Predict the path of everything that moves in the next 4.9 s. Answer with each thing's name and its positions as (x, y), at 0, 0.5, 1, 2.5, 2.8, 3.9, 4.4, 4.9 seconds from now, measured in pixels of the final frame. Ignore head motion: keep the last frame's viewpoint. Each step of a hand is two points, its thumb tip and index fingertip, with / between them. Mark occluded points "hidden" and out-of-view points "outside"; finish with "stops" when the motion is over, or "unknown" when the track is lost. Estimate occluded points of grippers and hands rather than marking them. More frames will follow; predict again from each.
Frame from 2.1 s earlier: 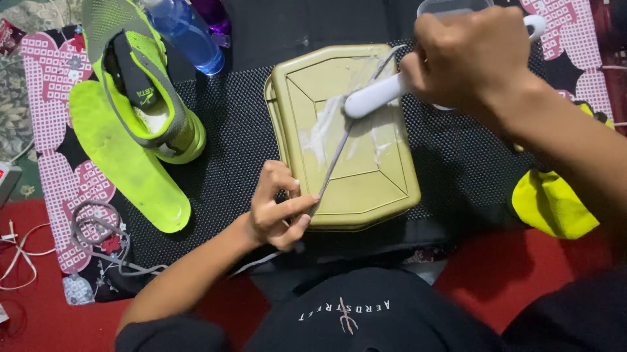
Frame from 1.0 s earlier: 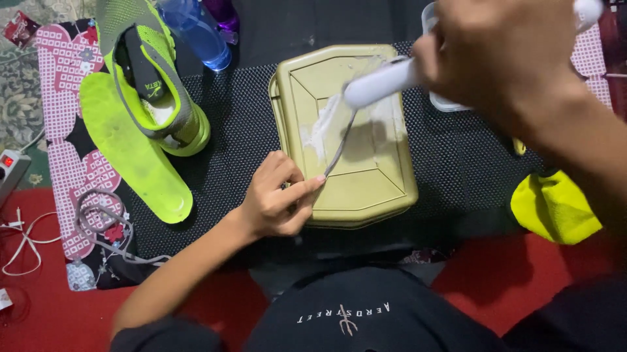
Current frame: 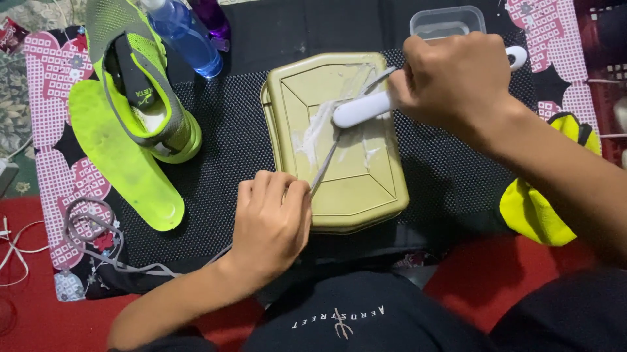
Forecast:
white cleaning brush: (380, 103) (381, 101) (381, 102) (382, 104) (382, 104) (385, 97) (351, 133) (398, 58)
left hand: (305, 190)/(299, 198) (309, 199)/(305, 200) (301, 190)/(301, 179) (294, 209)/(306, 197) (303, 202)/(307, 193) (302, 202)/(307, 198) stops
right hand: (403, 67)/(430, 75) (403, 67)/(432, 72) (406, 67)/(433, 73) (405, 69)/(430, 73) (404, 71)/(431, 74) (408, 57)/(436, 65) (369, 92)/(398, 90) (420, 19)/(450, 34)

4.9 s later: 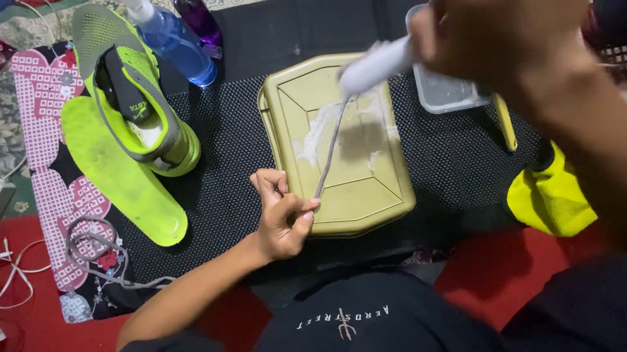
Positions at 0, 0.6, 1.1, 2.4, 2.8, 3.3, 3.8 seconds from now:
white cleaning brush: (397, 57) (388, 71) (386, 77) (342, 163) (348, 138) (357, 129) (360, 124)
right hand: (417, 15)/(450, 29) (411, 30)/(440, 42) (399, 33)/(429, 48) (355, 118)/(383, 127) (368, 96)/(400, 105) (379, 89)/(407, 104) (381, 84)/(411, 94)

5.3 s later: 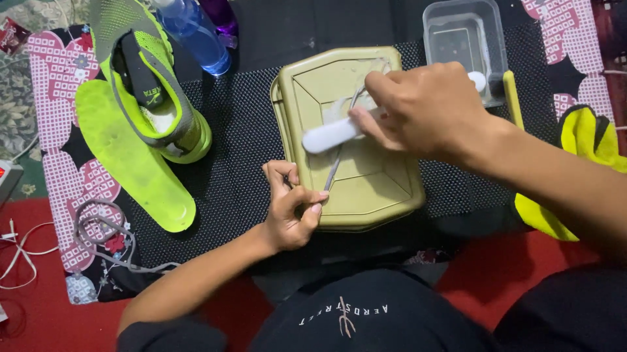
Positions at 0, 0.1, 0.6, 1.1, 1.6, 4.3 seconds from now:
white cleaning brush: (347, 129) (360, 135) (384, 86) (390, 85) (396, 80) (442, 14)
right hand: (356, 108)/(393, 100) (365, 98)/(400, 103) (407, 40)/(436, 49) (427, 38)/(450, 58) (431, 36)/(456, 52) (443, 15)/(468, 21)

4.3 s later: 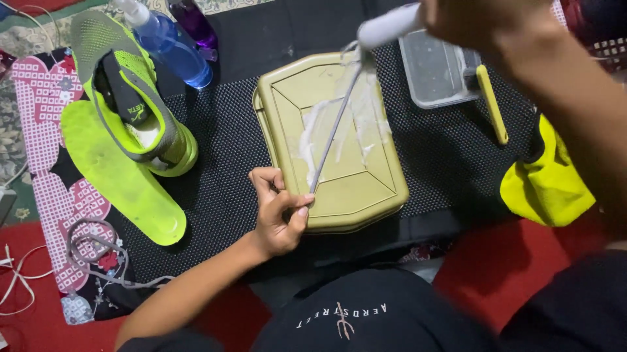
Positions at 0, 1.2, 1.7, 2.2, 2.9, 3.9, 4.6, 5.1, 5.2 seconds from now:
white cleaning brush: (409, 19) (337, 162) (399, 21) (364, 107) (367, 94) (461, 59) (434, 91) (339, 154) (339, 158)
gray shoelace: (312, 190) (304, 199) (313, 192) (312, 192) (312, 192) (313, 192) (315, 191) (310, 195) (310, 198)
right hand: (411, 19)/(434, 24) (354, 123)/(380, 129) (407, 37)/(428, 39) (385, 68)/(412, 80) (390, 60)/(416, 69) (460, 59)/(489, 57) (449, 56)/(475, 73) (351, 112)/(381, 123) (351, 113)/(381, 125)

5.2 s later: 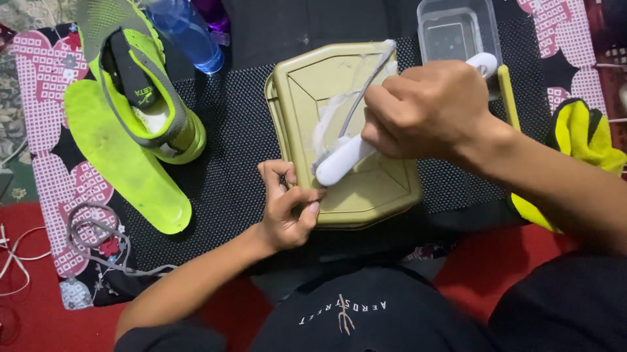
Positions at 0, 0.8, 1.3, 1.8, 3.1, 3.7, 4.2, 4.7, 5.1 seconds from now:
white cleaning brush: (356, 150) (359, 130) (364, 109) (350, 135) (387, 61) (386, 71) (385, 79) (363, 115) (349, 150)
right hand: (372, 103)/(402, 117) (372, 86)/(397, 90) (382, 59)/(412, 70) (350, 95)/(382, 90) (392, 18)/(417, 20) unknown

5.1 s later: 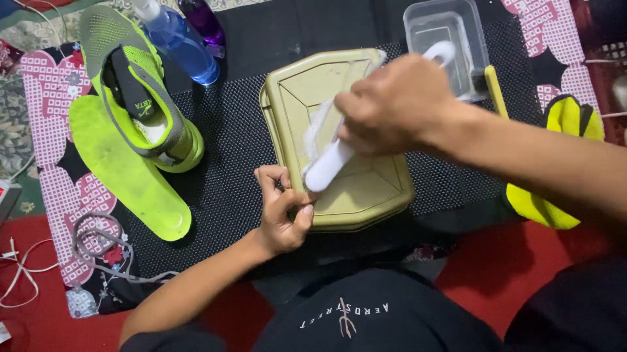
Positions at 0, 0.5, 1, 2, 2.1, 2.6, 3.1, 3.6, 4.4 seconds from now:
white cleaning brush: (340, 154) (354, 117) (354, 119) (356, 120) (377, 83) (349, 130) (336, 157) (345, 127) (351, 127)
right hand: (344, 113)/(376, 104) (370, 74)/(397, 70) unknown

